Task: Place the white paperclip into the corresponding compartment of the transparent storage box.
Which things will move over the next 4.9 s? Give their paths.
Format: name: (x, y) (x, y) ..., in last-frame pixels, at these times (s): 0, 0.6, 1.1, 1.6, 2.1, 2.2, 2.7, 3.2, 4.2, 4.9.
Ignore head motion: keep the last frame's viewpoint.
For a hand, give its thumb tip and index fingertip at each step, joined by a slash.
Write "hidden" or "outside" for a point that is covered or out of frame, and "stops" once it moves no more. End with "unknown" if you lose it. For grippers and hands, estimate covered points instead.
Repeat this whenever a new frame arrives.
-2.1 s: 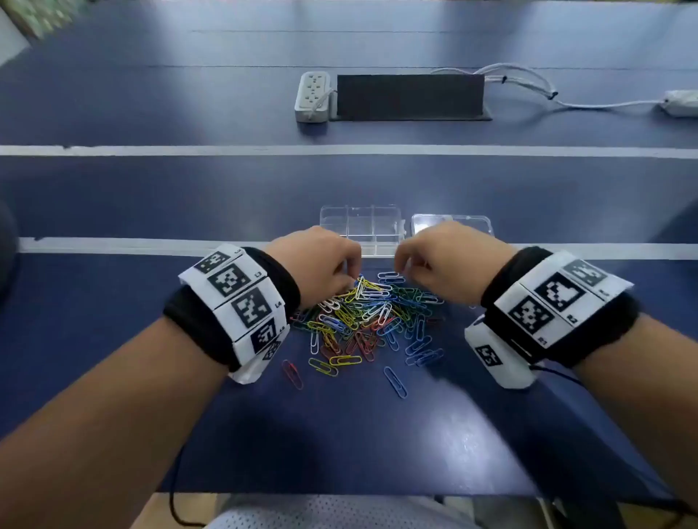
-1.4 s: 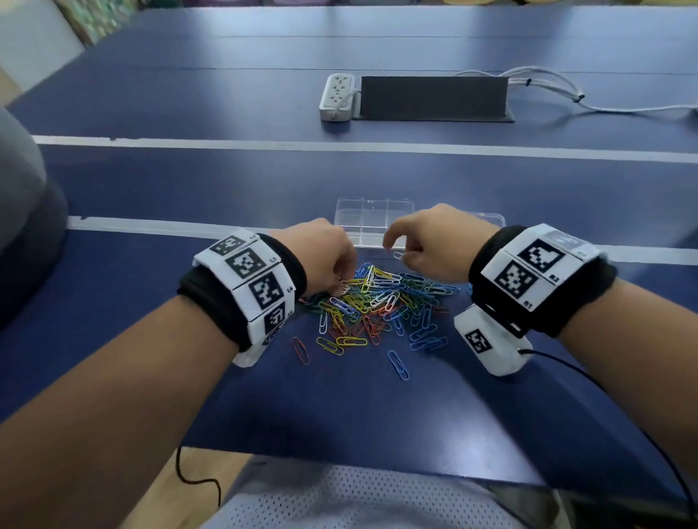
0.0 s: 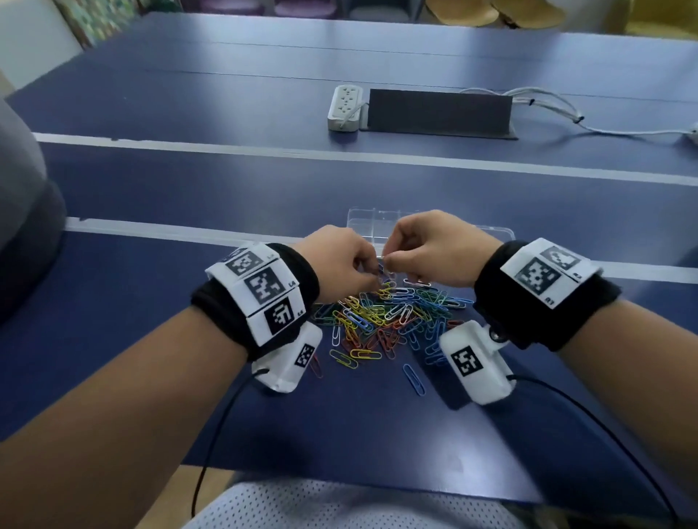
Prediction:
white paperclip: (417, 284) (400, 289) (423, 284) (413, 275) (426, 237) hidden hidden hidden hidden hidden
white paperclip: hidden (333, 287) (343, 296) (338, 291) (340, 250) (362, 237) (345, 244) (329, 251) (318, 254) (321, 261)
white paperclip: hidden hidden hidden hidden (404, 289) (404, 289) (404, 289) (404, 289) (403, 268) (409, 258)
left hand: (385, 278)/(375, 278) (339, 283)/(327, 279) (332, 287)/(330, 290) (337, 289)/(334, 286) (344, 263)/(349, 264) (366, 240)/(378, 242) (417, 223)/(437, 219) (349, 223)/(343, 223) (321, 263)/(322, 262) (322, 260)/(317, 263)
right hand: (386, 260)/(384, 264) (402, 281)/(405, 284) (410, 271)/(418, 284) (413, 264)/(393, 276) (422, 215)/(406, 225) (418, 218)/(402, 224) (454, 223)/(424, 231) (410, 243)/(394, 253) (405, 265)/(371, 268) (343, 289)/(353, 290)

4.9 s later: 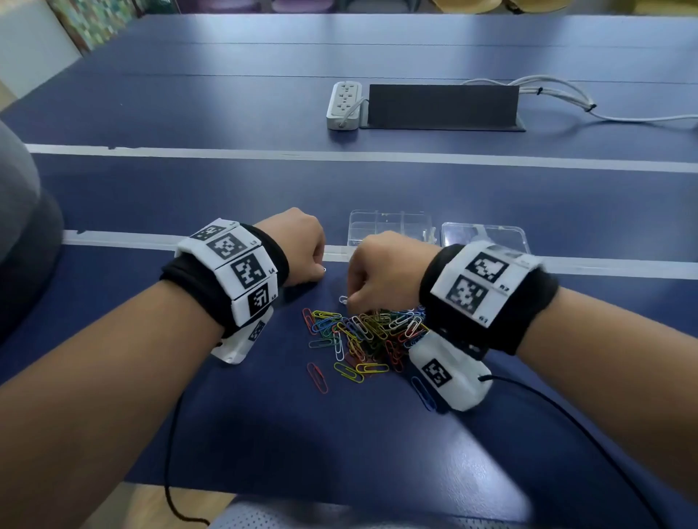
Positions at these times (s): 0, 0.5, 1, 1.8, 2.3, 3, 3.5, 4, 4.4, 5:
white paperclip: (414, 265) (418, 257) (425, 248) (436, 233) hidden hidden hidden hidden hidden hidden
white paperclip: (345, 300) (352, 302) (342, 304) (443, 238) hidden hidden hidden hidden hidden hidden
left hand: (323, 267)/(318, 270) (315, 271)/(322, 272) (323, 271)/(319, 286) (361, 305)/(359, 310) (363, 319)/(355, 315) (367, 317)/(365, 311) (419, 220)/(438, 228) (418, 224)/(449, 212) (404, 318)/(382, 316) (390, 307)/(386, 307)
right hand: (346, 298)/(357, 298) (395, 245)/(391, 254) (341, 294)/(362, 295) (434, 223)/(416, 229) (425, 220)/(394, 209) (408, 329)/(402, 333) (425, 297)/(404, 302) (432, 302)/(418, 302) (420, 312)/(423, 310) (415, 305)/(397, 289)

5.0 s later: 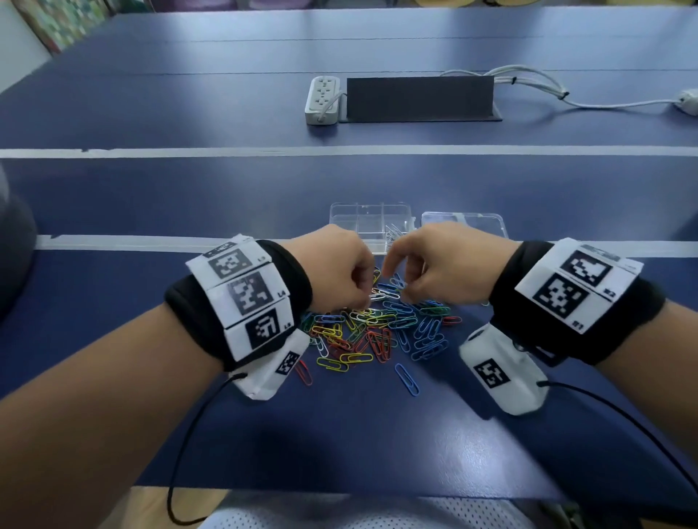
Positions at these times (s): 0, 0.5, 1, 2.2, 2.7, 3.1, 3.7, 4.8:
white paperclip: hidden hidden hidden (442, 284) (409, 294) hidden hidden (426, 219)
white paperclip: hidden hidden (365, 310) (365, 310) (365, 310) (351, 314) hidden (413, 221)
white paperclip: (322, 347) (322, 347) (322, 347) (322, 347) (322, 347) (322, 347) (313, 341) (355, 225)
left hand: (372, 297)/(368, 297) (352, 284)/(358, 288) (358, 300)/(358, 306) (369, 308)/(361, 306) (341, 286)/(361, 295) (332, 337)/(336, 331) (311, 330)/(331, 329) (368, 233)/(375, 237)
right hand: (396, 293)/(378, 279) (385, 272)/(376, 283) (382, 280)/(383, 285) (445, 284)/(455, 292) (403, 285)/(383, 300) (348, 308)/(358, 303) (352, 290)/(370, 296) (403, 217)/(399, 222)

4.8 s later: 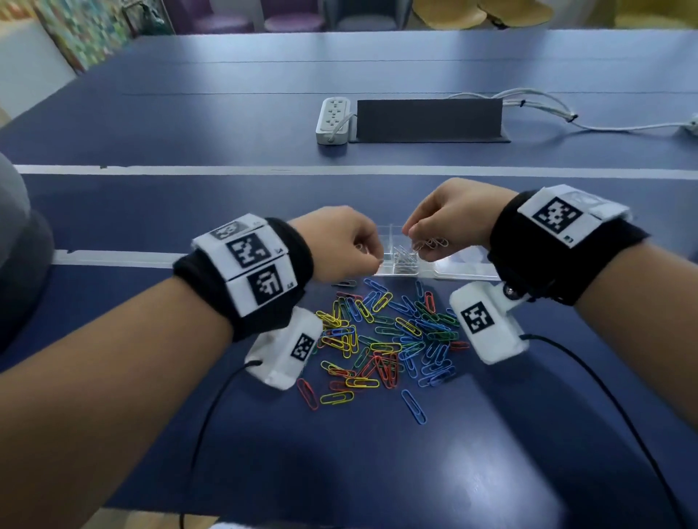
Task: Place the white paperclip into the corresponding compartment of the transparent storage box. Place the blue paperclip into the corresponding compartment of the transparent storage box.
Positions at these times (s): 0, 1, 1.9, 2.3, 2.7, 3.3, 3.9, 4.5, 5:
blue paperclip: (419, 290) (419, 290) (418, 291) hidden hidden hidden hidden hidden (386, 261)
blue paperclip: (374, 285) (374, 285) (374, 285) (377, 288) (376, 288) hidden hidden hidden (356, 246)
left hand: (376, 256)/(383, 260) (390, 226)/(410, 197) (344, 283)/(349, 286) (383, 294)/(365, 288) (369, 292)/(358, 297) (370, 275)/(380, 278) (388, 310)/(372, 297) (381, 310)/(370, 305) (358, 251)/(368, 248)
right hand: (412, 241)/(407, 245) (418, 235)/(402, 235) (409, 268)/(407, 275) (415, 282)/(414, 282) (412, 274)/(403, 291) (387, 307)/(388, 299) (396, 279)/(376, 289) (392, 294)/(392, 292) (410, 261)/(397, 269)

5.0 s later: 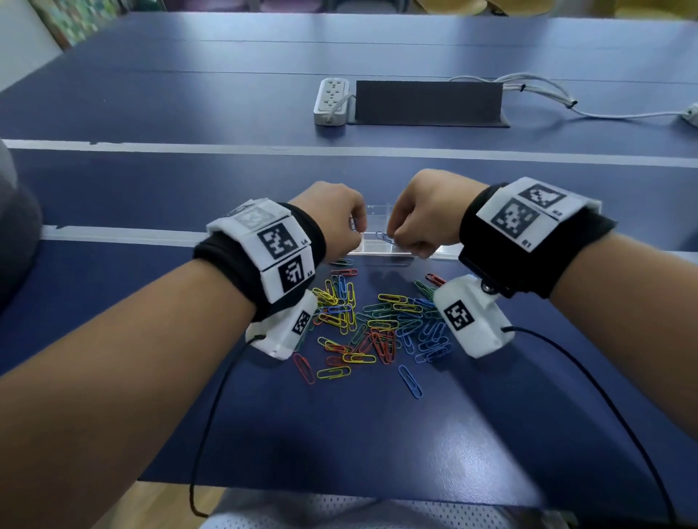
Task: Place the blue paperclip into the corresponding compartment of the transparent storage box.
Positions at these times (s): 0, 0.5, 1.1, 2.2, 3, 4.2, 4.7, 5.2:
blue paperclip: (354, 224) (362, 230) (371, 238) hidden hidden hidden hidden hidden
blue paperclip: hidden hidden hidden hidden (355, 281) (370, 277) hidden hidden
left hand: (357, 227)/(366, 226) (372, 227)/(382, 181) (351, 214)/(367, 184) (329, 287)/(317, 286) (323, 283)/(346, 284) (332, 260)/(350, 268) (352, 323)/(356, 300) (362, 285)/(361, 288)
right hand: (408, 238)/(395, 247) (379, 221)/(376, 206) (375, 205)/(355, 207) (333, 291)/(333, 277) (356, 267)/(348, 273) (373, 261)/(367, 270) (377, 270)/(383, 277) (403, 287)/(426, 283)

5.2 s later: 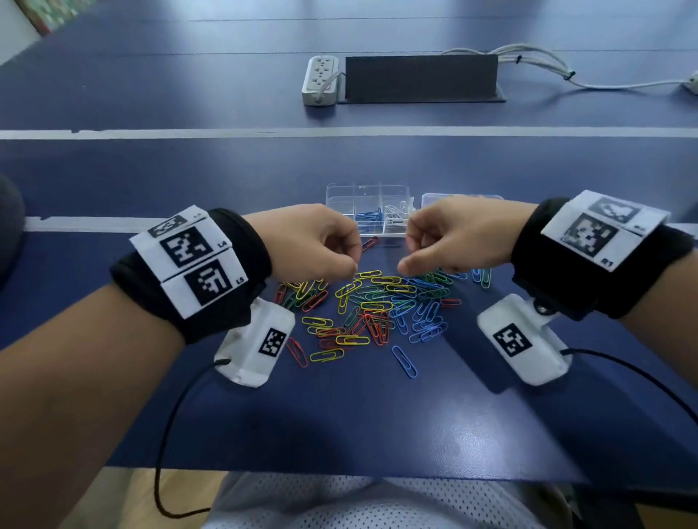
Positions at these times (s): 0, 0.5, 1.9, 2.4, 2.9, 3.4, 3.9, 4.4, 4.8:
blue paperclip: hidden hidden (403, 225) (407, 209) (412, 194) (371, 216) hidden hidden hidden
left hand: (354, 266)/(353, 270) (377, 254)/(381, 265) (393, 209)/(380, 219) (371, 185)/(382, 188) (376, 175)/(399, 168) (350, 192)/(356, 186) (389, 284)/(379, 280) (409, 279)/(398, 276) (407, 278)/(403, 283)
right hand: (396, 268)/(419, 262) (418, 265)/(430, 275) (382, 184)/(385, 221) (390, 192)/(390, 189) (401, 213)/(394, 203) (355, 204)/(357, 183) (389, 279)/(393, 273) (414, 264)/(414, 265) (419, 279)/(424, 281)

